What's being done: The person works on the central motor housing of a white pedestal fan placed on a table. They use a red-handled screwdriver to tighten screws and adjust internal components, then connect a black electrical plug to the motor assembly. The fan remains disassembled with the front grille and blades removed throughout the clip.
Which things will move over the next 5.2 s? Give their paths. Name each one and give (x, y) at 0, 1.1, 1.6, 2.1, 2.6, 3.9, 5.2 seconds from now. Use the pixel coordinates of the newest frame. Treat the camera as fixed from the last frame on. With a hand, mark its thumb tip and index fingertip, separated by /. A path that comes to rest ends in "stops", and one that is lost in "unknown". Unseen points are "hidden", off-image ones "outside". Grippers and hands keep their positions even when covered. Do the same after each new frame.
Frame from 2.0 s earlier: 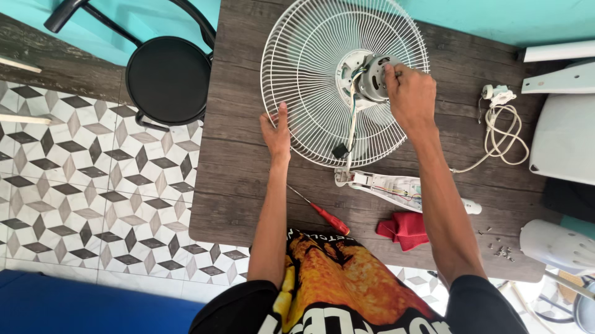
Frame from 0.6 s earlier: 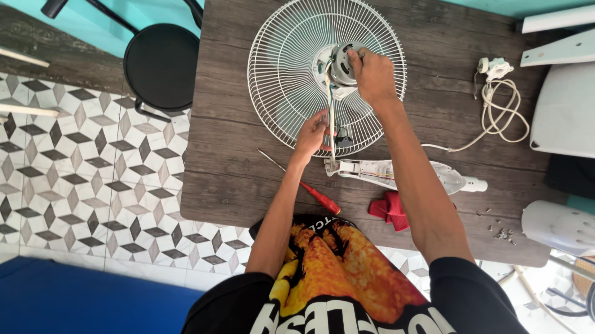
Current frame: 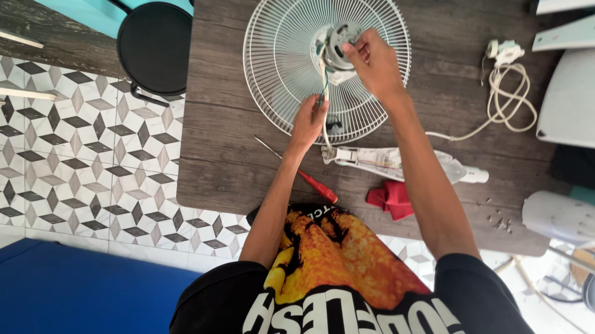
white fan neck housing with wiring: (398, 164) (459, 154) (458, 147) stops
left hand: (325, 103)/(323, 102) (346, 104)/(342, 108) (346, 89)/(326, 37) (334, 88)/(326, 37) (334, 84)/(326, 50) (359, 34)/(358, 29) (353, 37)/(355, 32)
right hand: (344, 49)/(361, 51) (418, 148)/(442, 124) (366, 98)/(388, 58) (341, 72)/(362, 20) (337, 44)/(380, 20) (350, 84)/(368, 30) (372, 116)/(370, 109)

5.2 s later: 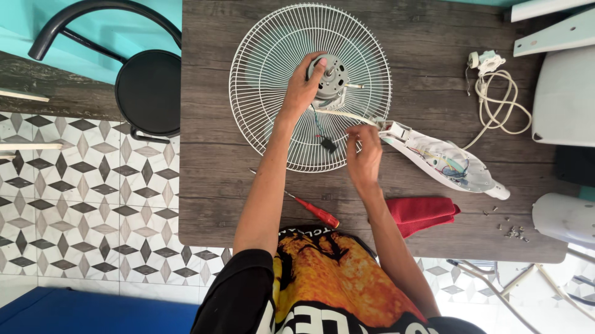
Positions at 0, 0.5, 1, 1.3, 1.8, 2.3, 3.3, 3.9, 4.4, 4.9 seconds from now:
small black wired capacitor: (328, 145) (346, 135) (371, 90) (370, 82) (365, 79) (343, 54) (332, 66) (351, 62) (341, 64) (347, 66)
left hand: (324, 63)/(327, 57) (325, 56)/(329, 53) (322, 59)/(329, 57) (311, 55)/(325, 53) (300, 74)/(297, 57) (329, 98)/(326, 88) (324, 73)/(329, 67) (329, 84)/(332, 70) (319, 74)/(322, 67) (322, 75)/(326, 60)
right hand: (353, 136)/(350, 129) (341, 141)/(350, 129) (376, 97)/(376, 79) (376, 84)/(372, 73) (367, 85)/(366, 66) (356, 57)/(350, 50) (327, 81)/(343, 58) (358, 71)/(357, 59) (338, 67)/(341, 52) (341, 78)/(350, 55)

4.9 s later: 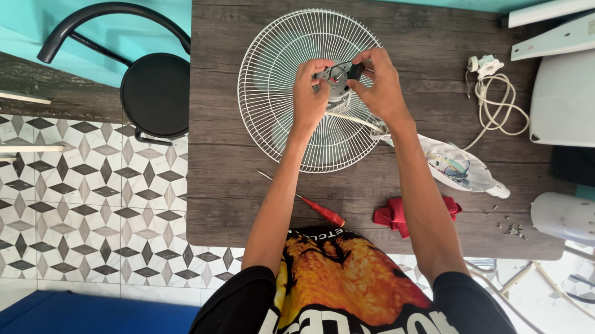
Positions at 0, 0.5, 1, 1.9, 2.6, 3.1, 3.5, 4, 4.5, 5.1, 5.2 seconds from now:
small black wired capacitor: (355, 71) (358, 78) (348, 82) (353, 82) (342, 145) (382, 109) (371, 96) (367, 92) (359, 110) (374, 100) (374, 98)
left hand: (329, 80)/(334, 66) (329, 78)/(338, 62) (326, 74)/(334, 62) (317, 78)/(331, 65) (315, 117)/(312, 110) (321, 102)/(322, 106) (325, 105)/(319, 99) (322, 102)/(316, 101) (324, 106)/(319, 96) (333, 105)/(316, 94) (329, 105)/(315, 98)
right hand: (348, 83)/(357, 61) (350, 84)/(350, 67) (342, 88)/(339, 70) (353, 90)/(355, 74) (348, 139)/(338, 133) (370, 106)/(374, 102) (362, 95)/(367, 91) (358, 95)/(363, 87) (344, 120)/(352, 116) (354, 102)/(358, 107) (356, 99)/(361, 100)

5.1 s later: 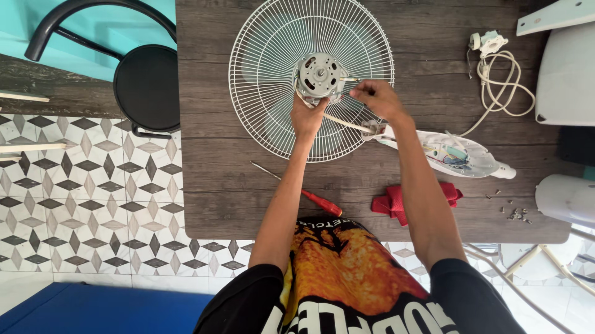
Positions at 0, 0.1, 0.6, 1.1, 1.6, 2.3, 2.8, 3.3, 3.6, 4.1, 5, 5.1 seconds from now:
white wire fan grille with grey motor: (314, 78) (315, 78) (313, 77) (321, 64) stops
white plastic gearbox with metal link: (490, 43) (490, 43) (490, 43) (490, 43) (490, 43) (500, 23) (371, 127) (338, 122) (333, 116) (341, 109) (334, 114) (334, 100)
left hand: (327, 97)/(310, 85) (324, 97)/(309, 89) (329, 99)/(300, 86) (345, 112)/(314, 98) (408, 105)/(412, 95) (382, 119)/(384, 111) (336, 158)/(333, 142) (326, 127)/(326, 108) (324, 114)/(323, 103) (326, 111)/(326, 91) (319, 103)/(326, 98) (318, 91)/(323, 90)
right hand: (348, 93)/(353, 98) (351, 89)/(357, 91) (344, 94)/(355, 88) (415, 109)/(415, 105) (473, 53)/(496, 44) (504, 19)/(514, 17) (402, 117)/(365, 110) (361, 116)/(340, 107) (348, 114)/(339, 103) (333, 126)/(354, 104) (330, 130)/(347, 101) (332, 114)/(347, 82)

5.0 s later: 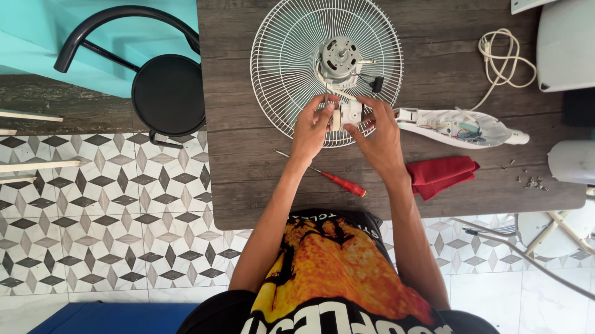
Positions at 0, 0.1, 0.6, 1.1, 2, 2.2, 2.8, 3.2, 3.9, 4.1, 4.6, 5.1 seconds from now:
white plastic gearbox with metal link: (348, 113) (347, 99) (343, 55) (339, 56) (337, 58) (335, 56) (333, 58) (333, 57) (335, 60) (335, 61) (335, 65) (335, 60)
left hand: (332, 103)/(338, 99) (331, 92)/(335, 91) (328, 59)/(330, 59) (324, 58)/(326, 56) (319, 64)/(317, 66) (306, 66)/(289, 62) (320, 92)/(313, 79) (324, 93)/(314, 84) (319, 96)/(317, 85) (317, 95)/(312, 83) (327, 90)/(308, 71) (335, 69)/(324, 51)
right hand: (345, 128)/(361, 97) (347, 112)/(360, 80) (350, 65)/(357, 31) (352, 62)/(351, 31) (327, 79)/(342, 37) (330, 78)/(341, 38) (327, 84)/(343, 47) (325, 82)/(342, 43) (326, 89)/(343, 43) (327, 89)/(344, 45) (348, 78)/(356, 32) (338, 90)/(352, 51)

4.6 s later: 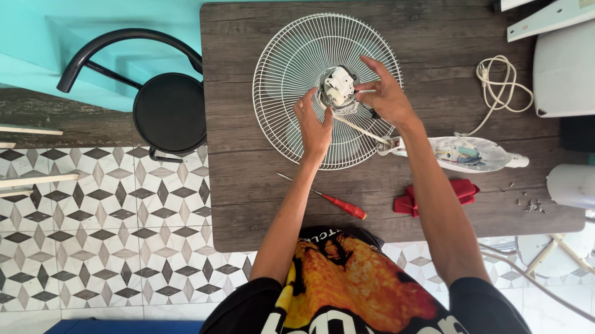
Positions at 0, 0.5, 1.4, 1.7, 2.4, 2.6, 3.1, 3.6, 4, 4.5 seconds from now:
white plastic gearbox with metal link: (340, 85) (340, 80) (335, 74) (333, 74) (337, 77) (337, 77) (338, 78) (339, 80) (341, 82) (348, 74)
left hand: (331, 109)/(313, 90) (340, 89)/(329, 72) (326, 76)/(324, 52) (345, 80)/(340, 61) (350, 86)/(337, 59) (350, 85)/(333, 61) (351, 87)/(339, 67) (352, 89)/(341, 69) (354, 91)/(343, 70) (352, 69)/(343, 46)
right hand: (352, 99)/(361, 56) (342, 109)/(356, 72) (330, 108)/(345, 71) (328, 109)/(345, 71) (328, 113)/(341, 67) (327, 109)/(343, 68) (323, 104)/(349, 73) (322, 104)/(350, 73) (323, 106)/(351, 74) (334, 118)/(374, 79)

